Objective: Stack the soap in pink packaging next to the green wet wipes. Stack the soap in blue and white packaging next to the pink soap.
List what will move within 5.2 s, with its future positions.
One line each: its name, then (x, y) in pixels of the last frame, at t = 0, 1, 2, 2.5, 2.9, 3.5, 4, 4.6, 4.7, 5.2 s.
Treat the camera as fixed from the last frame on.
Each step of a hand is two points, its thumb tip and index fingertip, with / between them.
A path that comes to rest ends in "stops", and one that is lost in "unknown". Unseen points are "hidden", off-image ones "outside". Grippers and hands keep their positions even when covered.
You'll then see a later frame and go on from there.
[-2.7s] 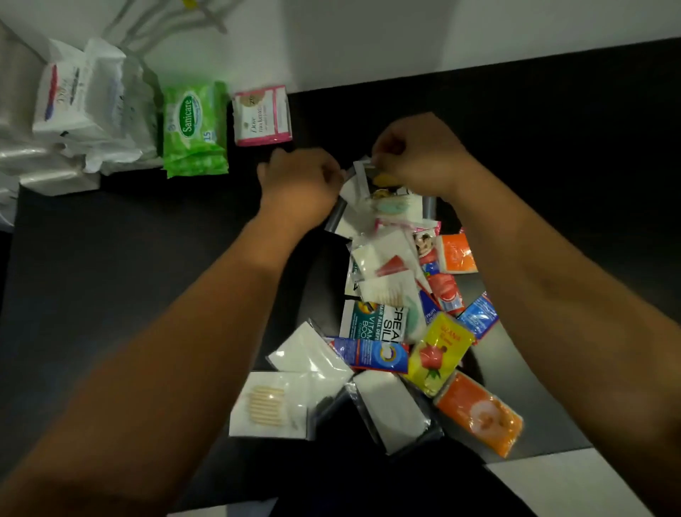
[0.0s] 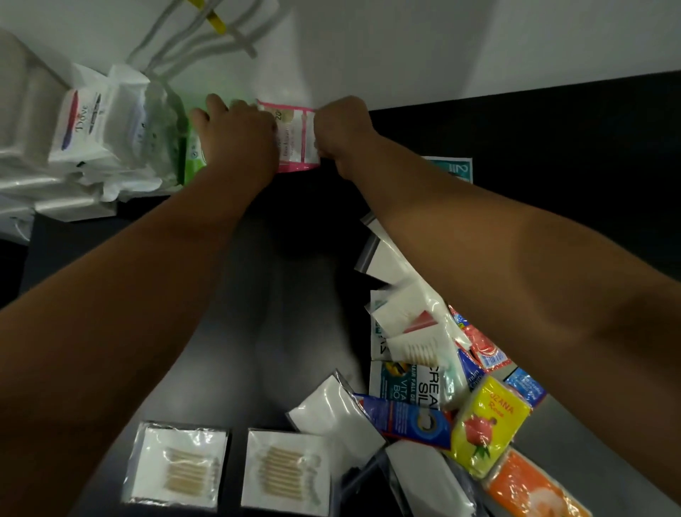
blue and white Cream Silk sachet: (450, 168) (450, 168) (431, 157) (351, 132) (346, 131) (341, 138) stops
blue and white Cream Silk sachet: (378, 336) (378, 336) (378, 336) (378, 336) (378, 336) (378, 336) (378, 336) (373, 324) (350, 318) (365, 280)
left hand: (257, 142)/(254, 132) (406, 146)/(399, 132) (414, 162)/(402, 154) (338, 164)/(330, 148) (339, 159)/(327, 147) (361, 250)/(363, 236) (364, 355)/(370, 348) (352, 346)/(360, 343) (332, 322)/(342, 327) (311, 300)/(313, 297)
right hand: (324, 122)/(326, 120) (453, 136)/(449, 119) (444, 155)/(452, 159) (372, 147)/(369, 143) (373, 150)/(369, 140) (404, 234)/(396, 218) (413, 372)/(409, 330) (423, 368)/(423, 332) (422, 354)/(423, 329) (386, 306)/(382, 287)

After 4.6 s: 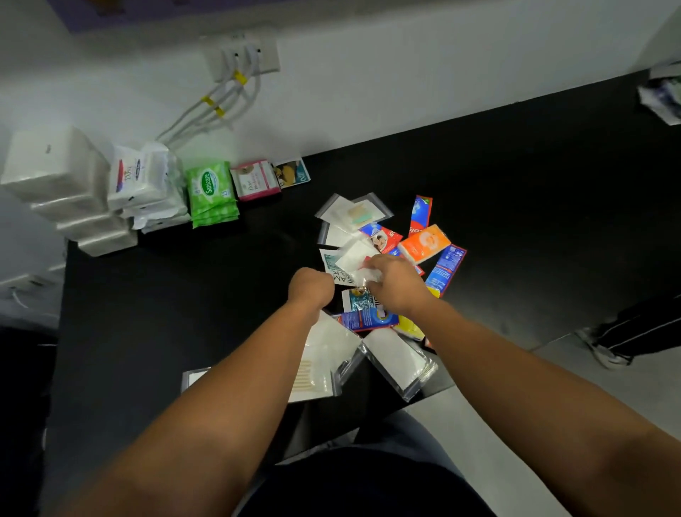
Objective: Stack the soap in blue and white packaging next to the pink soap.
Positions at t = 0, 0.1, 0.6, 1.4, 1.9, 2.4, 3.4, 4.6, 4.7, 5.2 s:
blue and white Cream Silk sachet: (336, 267) (321, 263) (324, 238) (308, 222) (299, 169) (293, 170) (295, 160) (295, 160) (295, 160) hidden
blue and white Cream Silk sachet: (360, 300) (360, 300) (360, 300) (360, 300) (360, 300) (360, 300) (360, 300) (302, 184) (297, 171) (291, 168)
clear packet of cotton swabs: (356, 257) (354, 256) (348, 269) stops
left hand: (326, 282)/(331, 283) (310, 266)/(317, 274) (294, 259)/(295, 256) (303, 217)/(299, 216) (289, 174)/(286, 168) (285, 178)/(275, 169) (359, 288)/(346, 278) (301, 196)/(291, 186) (302, 187)/(289, 171) (285, 186)/(276, 177)
right hand: (372, 283)/(367, 265) (369, 273)/(367, 263) (341, 250)/(336, 245) (315, 209)/(302, 196) (314, 169)/(312, 179) (306, 172)/(307, 168) (363, 286)/(362, 273) (314, 191)/(308, 192) (308, 181)/(304, 183) (304, 171)/(306, 170)

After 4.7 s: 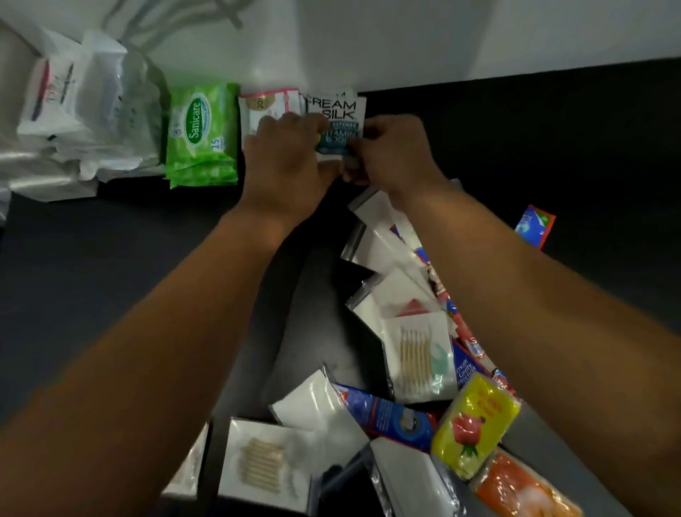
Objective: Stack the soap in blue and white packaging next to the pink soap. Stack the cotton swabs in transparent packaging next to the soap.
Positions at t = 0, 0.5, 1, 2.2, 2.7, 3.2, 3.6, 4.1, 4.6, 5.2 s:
blue and white Cream Silk sachet: (336, 126) (333, 110) (332, 115) stops
clear packet of cotton swabs: (189, 469) (189, 469) (189, 469) (189, 469) (189, 469) (189, 469) (189, 469) (189, 469) (189, 469) outside
clear packet of cotton swabs: (381, 300) (381, 300) (381, 300) (381, 300) (407, 314) (380, 322) (298, 335) (162, 415) outside hidden
clear packet of swabs and green floss picks: (419, 356) (419, 356) (419, 356) (342, 352) (315, 361) stops
red and blue Colgate sachet: (471, 343) (471, 343) (471, 343) (423, 339) (472, 320) (471, 319) (474, 323) (478, 328) stops
left hand: (337, 160)/(323, 125) (317, 141)/(307, 123) (359, 151)/(353, 137) (341, 344)/(300, 301) (414, 331)/(371, 271) (336, 311)/(325, 294) (252, 312)/(245, 295) (178, 329)/(181, 313) (166, 357)/(164, 331) (153, 463)/(133, 441)
right hand: (350, 146)/(345, 148) (354, 117)/(358, 115) (376, 147)/(372, 145) (447, 353)/(441, 324) (490, 317)/(487, 289) (484, 323)/(485, 287) (408, 329)/(408, 297) (311, 371)/(323, 315) (206, 430)/(226, 383) (174, 456)/(188, 418)

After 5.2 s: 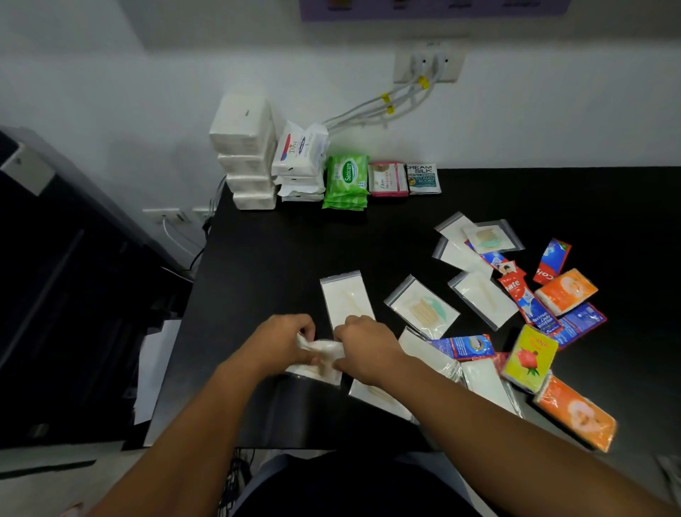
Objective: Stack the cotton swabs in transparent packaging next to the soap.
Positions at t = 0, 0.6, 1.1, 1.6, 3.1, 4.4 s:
clear packet of cotton swabs: (318, 359) (339, 287) (338, 291) (346, 306) (346, 306) hidden
clear packet of cotton swabs: (378, 398) (378, 398) (378, 398) (388, 386) (345, 284) (344, 302)
left hand: (318, 363)/(310, 344) (326, 301)/(323, 296) (330, 307)/(319, 294) (362, 358)/(362, 331) (339, 304)/(329, 318) (419, 348)/(405, 327)
right hand: (333, 359)/(338, 340) (367, 307)/(364, 304) (364, 308)/(367, 303) (386, 378)/(382, 342) (363, 302)/(366, 306) (445, 355)/(444, 327)

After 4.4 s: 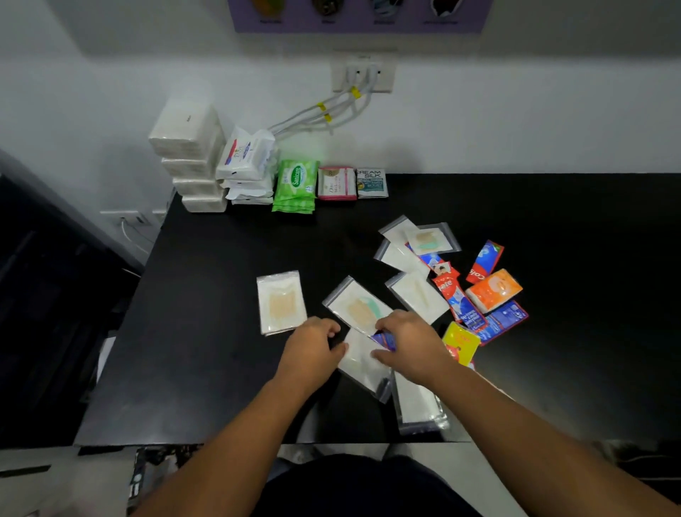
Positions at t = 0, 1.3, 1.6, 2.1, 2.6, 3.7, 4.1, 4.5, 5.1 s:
clear packet of swabs and green floss picks: (365, 362) (367, 317) (373, 307) stops
clear packet of cotton swabs: (418, 404) (418, 404) (418, 404) (413, 378) (365, 318) (275, 301) (274, 298) (279, 303) (279, 303)
clear packet of cotton swabs: (418, 295) (418, 295) (418, 295) (418, 295) (418, 295) (418, 295) (418, 295) (401, 282) (419, 292)
left hand: (347, 344)/(338, 325) (343, 359)/(337, 330) (407, 372)/(388, 352) (405, 376)/(387, 377) (342, 327)/(347, 324) (264, 300)/(256, 298) (260, 287)/(251, 282) (367, 283)/(364, 277) (416, 295)/(398, 279)
right hand: (372, 351)/(376, 325) (376, 314)/(380, 322) (401, 307)/(392, 311) (426, 324)/(417, 322) (366, 314)/(365, 324) (304, 304)/(298, 302) (307, 296)/(307, 285) (399, 283)/(399, 266) (434, 300)/(427, 276)

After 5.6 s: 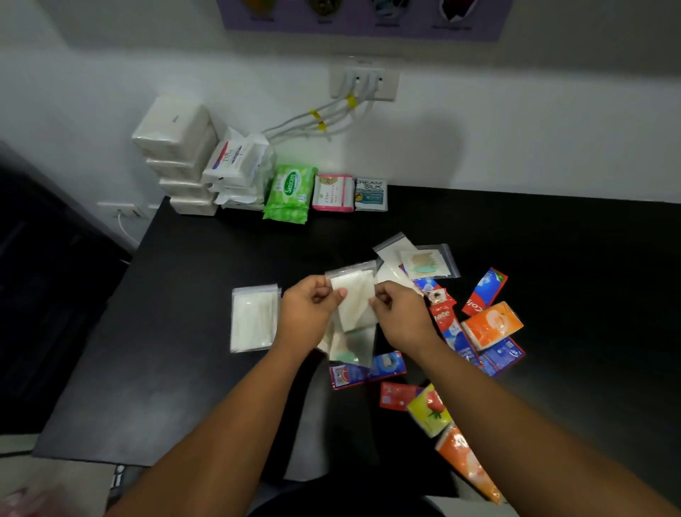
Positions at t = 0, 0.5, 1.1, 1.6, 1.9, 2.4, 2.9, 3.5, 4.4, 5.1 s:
clear packet of cotton swabs: (354, 295) (256, 305) (250, 313) (255, 310) (252, 302) (252, 302) (252, 302) (252, 302) (252, 302) hidden
clear packet of cotton swabs: (394, 249) (394, 249) (394, 249) (394, 249) (394, 249) (401, 248) (400, 259) (334, 272) (243, 305) (251, 310)
left hand: (342, 293)/(336, 293) (247, 315)/(237, 314) (237, 302)/(225, 283) (242, 294)/(229, 271) (309, 257)/(311, 251) (394, 253)/(384, 235) (393, 262)/(383, 261) (321, 254)/(316, 250) (243, 305)/(232, 300) (244, 309)/(249, 302)
right hand: (372, 298)/(372, 301) (276, 308)/(277, 309) (268, 305)/(263, 294) (275, 302)/(284, 282) (346, 274)/(342, 265) (398, 297)/(400, 270) (412, 304)/(410, 273) (352, 287)/(343, 281) (266, 315)/(260, 310) (270, 318)/(259, 297)

